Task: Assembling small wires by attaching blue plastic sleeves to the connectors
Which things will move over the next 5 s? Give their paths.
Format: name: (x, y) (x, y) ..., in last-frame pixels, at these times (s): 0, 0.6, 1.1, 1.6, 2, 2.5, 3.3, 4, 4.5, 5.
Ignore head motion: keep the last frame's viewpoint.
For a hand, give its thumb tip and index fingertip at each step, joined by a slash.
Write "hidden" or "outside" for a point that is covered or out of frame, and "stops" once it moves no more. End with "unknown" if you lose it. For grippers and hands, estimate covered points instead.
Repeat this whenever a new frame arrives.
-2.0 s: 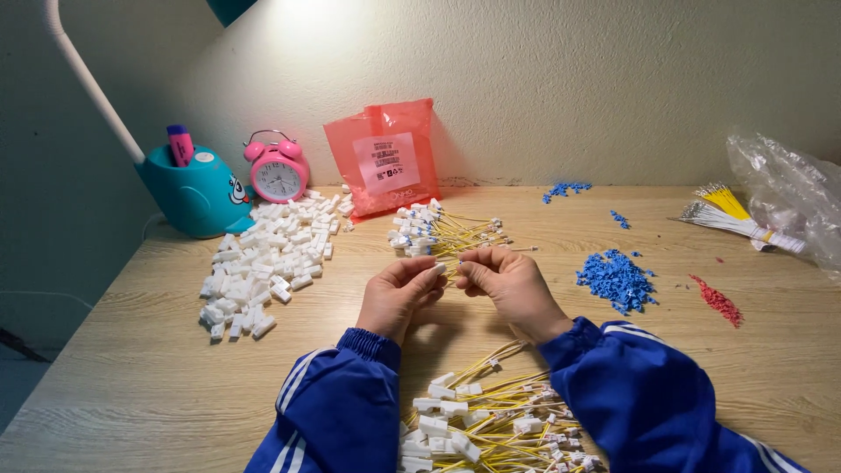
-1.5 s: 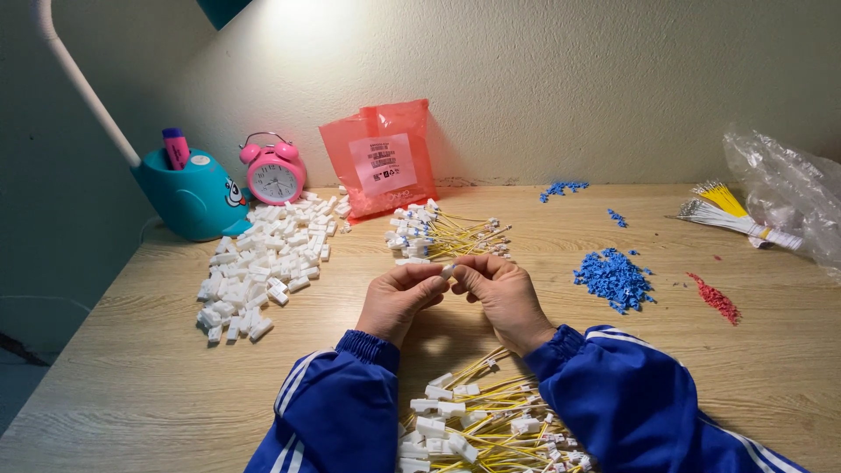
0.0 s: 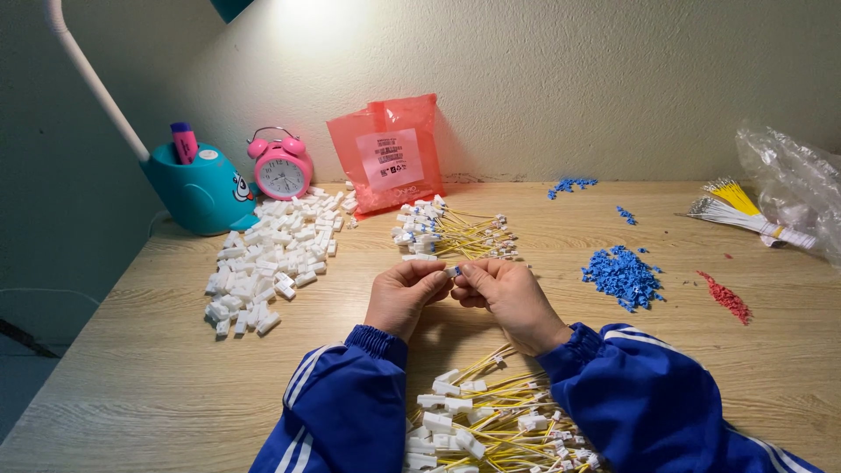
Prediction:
yellow wire with white connector: (448, 376) (448, 376) (448, 376) (445, 373) (450, 291) (448, 279) (447, 281) (446, 272) (457, 266) (453, 266)
blue plastic sleeve: (457, 271) (455, 273) (435, 266) (436, 267) hidden hidden hidden hidden hidden hidden
blue plastic sleeve: hidden hidden hidden hidden hidden hidden hidden (488, 245) (463, 260) (457, 264)
left hand: (447, 275)/(443, 263) (451, 278)/(447, 266) (431, 264)/(427, 248) (432, 266)/(430, 253) (436, 263)/(445, 261) (447, 275)/(448, 267) (447, 275)/(447, 268) (442, 272)/(444, 261) (455, 276)/(450, 258) (449, 272)/(444, 257)
right hand: (461, 264)/(453, 269) (461, 272)/(452, 270) (469, 374)/(473, 365) (456, 377)/(470, 368) (471, 297)/(475, 302) (572, 250)/(576, 258) (556, 256)/(559, 253) (485, 253)/(486, 238) (463, 258)/(464, 255) (460, 265)/(457, 259)

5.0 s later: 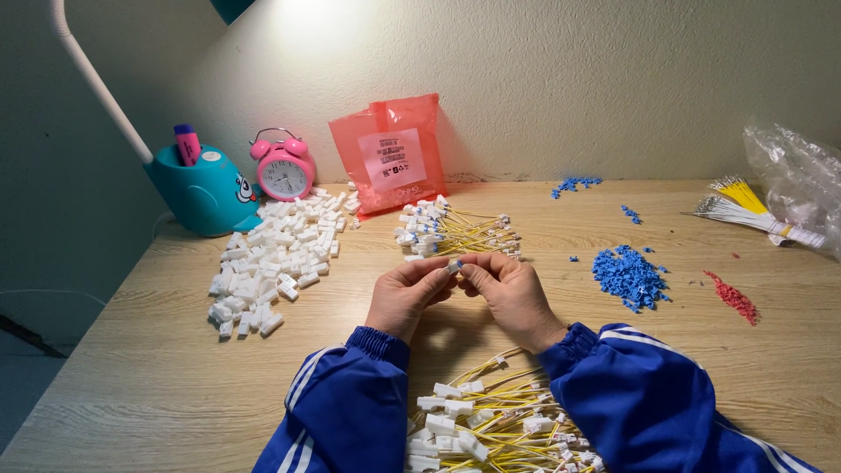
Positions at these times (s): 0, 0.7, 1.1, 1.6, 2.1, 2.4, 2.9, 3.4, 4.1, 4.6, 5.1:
yellow wire with white connector: hidden hidden (472, 386) (472, 386) (472, 386) (472, 386) (472, 386) (472, 386) (425, 344) (441, 277) (446, 272)
left hand: (450, 272)/(445, 257) (451, 272)/(448, 258) (455, 276)/(452, 261) (456, 277)/(453, 261) (455, 278)/(452, 262) (451, 276)/(450, 261) (455, 282)/(453, 268) (444, 273)/(445, 263) (431, 260)/(448, 264) (428, 257)/(450, 264) (443, 271)/(446, 260)
right hand: (461, 265)/(459, 259) (458, 266)/(459, 260) (456, 272)/(461, 261) (458, 276)/(465, 267) (460, 269)/(463, 268) (465, 262)/(460, 272) (464, 267)/(459, 277) (462, 326)/(462, 325) (485, 308)/(487, 317) (510, 265)/(503, 281) (574, 252)/(571, 251)

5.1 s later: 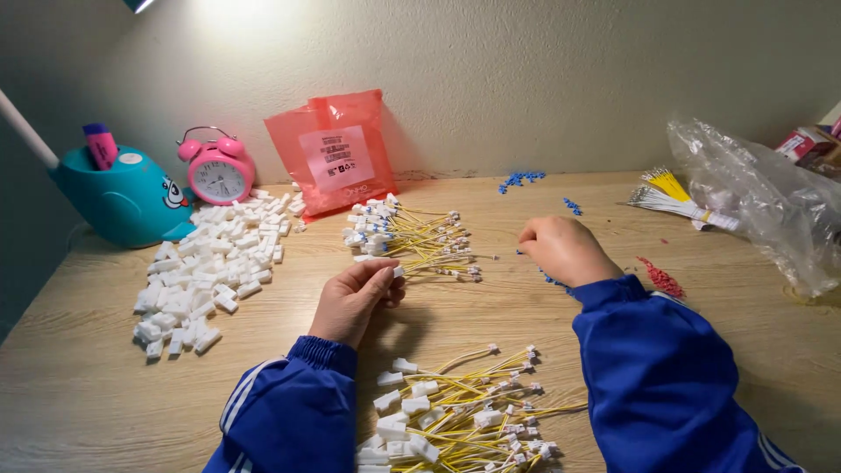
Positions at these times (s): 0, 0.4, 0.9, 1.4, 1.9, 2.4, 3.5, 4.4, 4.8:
yellow wire with white connector: (398, 272) (399, 272) (398, 266) (405, 267) (403, 268) (402, 269) (386, 260) hidden hidden
yellow wire with white connector: (389, 378) (389, 378) (389, 378) (389, 378) (389, 378) (389, 378) (388, 379) (396, 284) (398, 276)
left hand: (395, 271)/(398, 259) (395, 270)/(398, 261) (394, 269)/(395, 257) (404, 273)/(402, 257) (406, 275)/(402, 259) (398, 273)/(399, 260) (382, 261)/(376, 246) (392, 279)/(394, 269) (396, 274)/(397, 263)
right hand: (522, 245)/(520, 244) (525, 251)/(518, 251) (517, 218)/(515, 217) (407, 269)/(411, 258) (403, 269)/(407, 262) (410, 269)/(404, 262) (411, 388)/(431, 380) (430, 291)/(430, 304) (531, 236)/(531, 246)

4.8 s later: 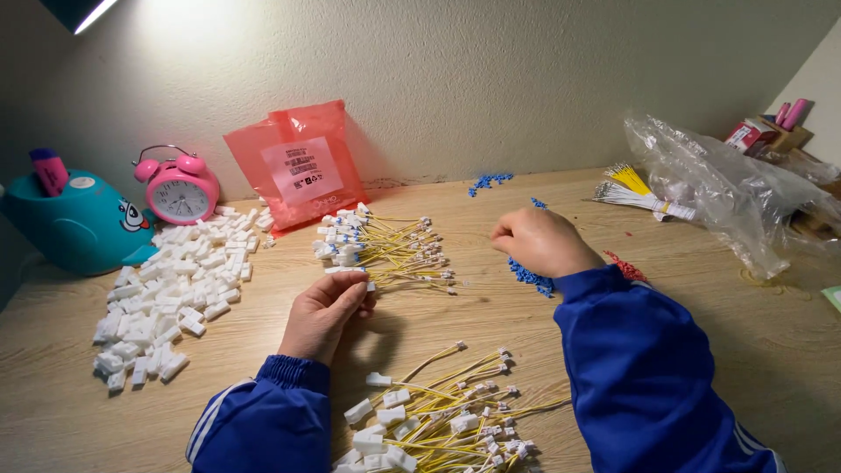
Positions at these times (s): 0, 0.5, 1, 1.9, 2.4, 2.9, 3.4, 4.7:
yellow wire with white connector: (378, 380) (378, 380) (378, 380) (378, 380) (378, 380) (378, 380) (378, 380) (372, 300)
right hand: (499, 237)/(500, 248) (510, 249)/(511, 261) (491, 262)/(494, 273) (383, 271)/(384, 268) (385, 278)/(383, 273) (384, 280)/(377, 270) (378, 291)/(372, 280) (390, 314)/(380, 307)

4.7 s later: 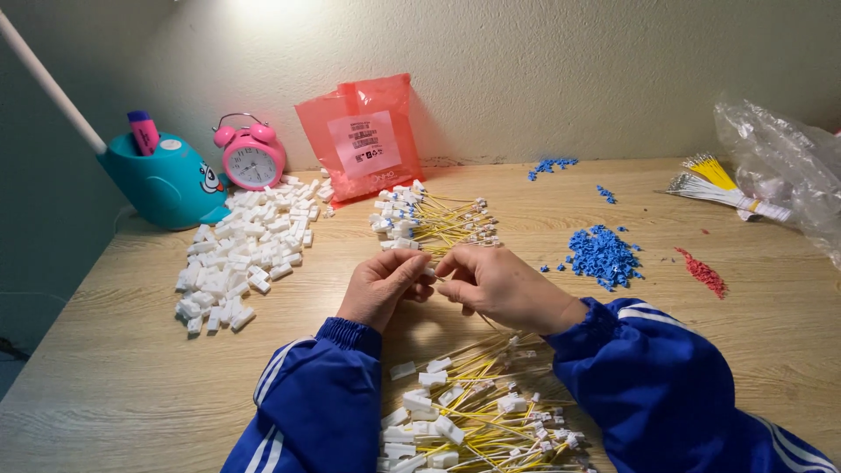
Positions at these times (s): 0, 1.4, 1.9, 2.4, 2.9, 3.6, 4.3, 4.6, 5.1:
yellow wire with white connector: (428, 272) (410, 250) (412, 249) (413, 250) (423, 252) stops
left hand: (424, 259)/(428, 254) (405, 246)/(408, 248) (406, 246)/(410, 246) (407, 246)/(411, 245) (420, 259)/(418, 245) (428, 263)/(421, 248) (421, 259)/(416, 246) stops
right hand: (444, 288)/(434, 281) (542, 256)/(548, 259) (535, 260)/(540, 261) (535, 220)/(536, 223) (446, 242)/(451, 237) (433, 251)/(435, 252) (433, 256)/(427, 248) stops

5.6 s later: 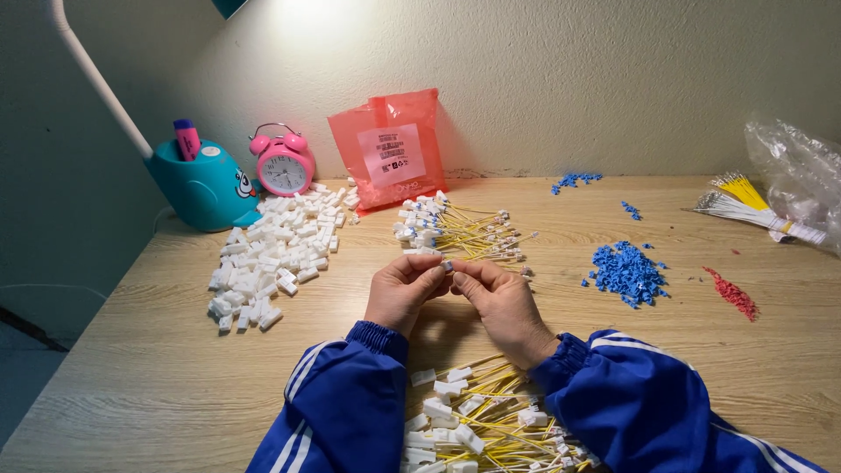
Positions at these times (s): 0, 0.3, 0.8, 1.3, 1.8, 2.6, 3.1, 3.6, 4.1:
yellow wire with white connector: (423, 377) (423, 377) (422, 372) (450, 275) (454, 293) (438, 263) (447, 266) (435, 256) (461, 264)
left hand: (444, 271)/(439, 257) (442, 265)/(438, 254) (433, 263)/(431, 248) (448, 272)/(452, 264) (446, 278)/(445, 262) (436, 266)/(436, 251) (446, 271)/(443, 258) (430, 257)/(429, 248) (462, 272)/(457, 257)
right hand: (454, 274)/(448, 262) (456, 281)/(448, 259) (469, 364)/(485, 356) (497, 276)/(513, 276) (589, 281)/(586, 283) (553, 262)/(559, 262) (539, 230)/(534, 215) (530, 240)/(526, 233) (463, 259)/(467, 252)

